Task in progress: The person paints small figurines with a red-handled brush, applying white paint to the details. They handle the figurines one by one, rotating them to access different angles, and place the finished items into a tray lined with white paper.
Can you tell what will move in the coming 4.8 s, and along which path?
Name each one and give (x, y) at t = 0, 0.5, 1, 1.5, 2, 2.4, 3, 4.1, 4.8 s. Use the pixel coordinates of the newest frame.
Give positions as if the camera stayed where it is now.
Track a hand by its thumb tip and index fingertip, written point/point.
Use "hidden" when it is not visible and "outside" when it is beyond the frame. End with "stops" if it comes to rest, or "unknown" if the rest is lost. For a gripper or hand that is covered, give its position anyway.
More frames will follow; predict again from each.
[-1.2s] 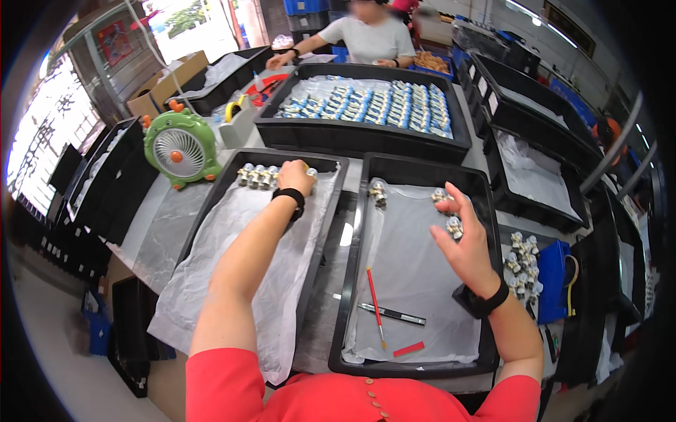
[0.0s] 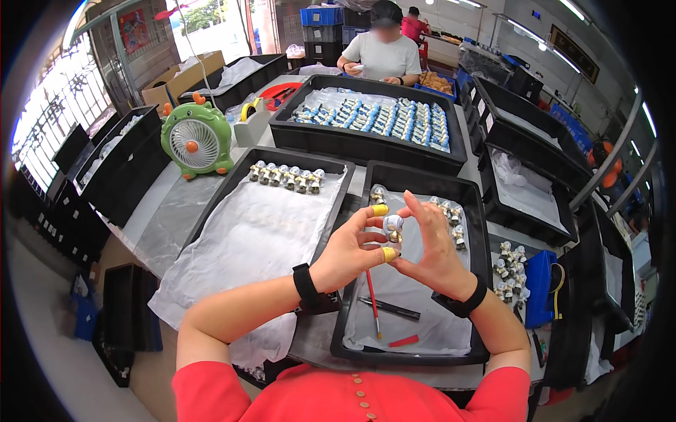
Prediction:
white and gold figurine: (393, 229) (388, 237) (394, 241) (389, 255) (382, 253) stops
left hand: (396, 251)/(387, 213) (392, 256)/(382, 220) (380, 239)/(387, 226) (394, 258)/(405, 249) (369, 226)/(401, 239) (373, 230)/(401, 237) (370, 230)/(398, 239) (369, 231)/(397, 237) (373, 236)/(395, 239)
right hand: (397, 258)/(408, 194) (390, 263)/(402, 203) (389, 265)/(422, 199) (377, 277)/(399, 223) (380, 278)/(408, 210) (381, 279)/(404, 209) (382, 279)/(404, 211) (382, 279)/(398, 214) (379, 282)/(394, 217)

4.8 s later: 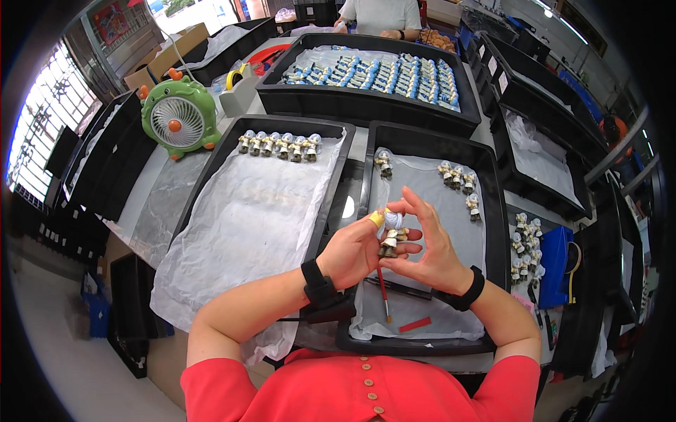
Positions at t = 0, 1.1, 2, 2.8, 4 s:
white and gold figurine: (391, 234) (398, 229) (403, 221) (400, 219) (333, 144)
left hand: (380, 210)/(405, 212) (366, 196)/(399, 201) (394, 226)/(398, 196) (393, 223)/(392, 196) (331, 145)/(324, 133)
right hand: (388, 264)/(403, 190) (397, 251)/(414, 192) (406, 241)/(426, 194) (397, 251)/(410, 193) (416, 223)/(423, 184)

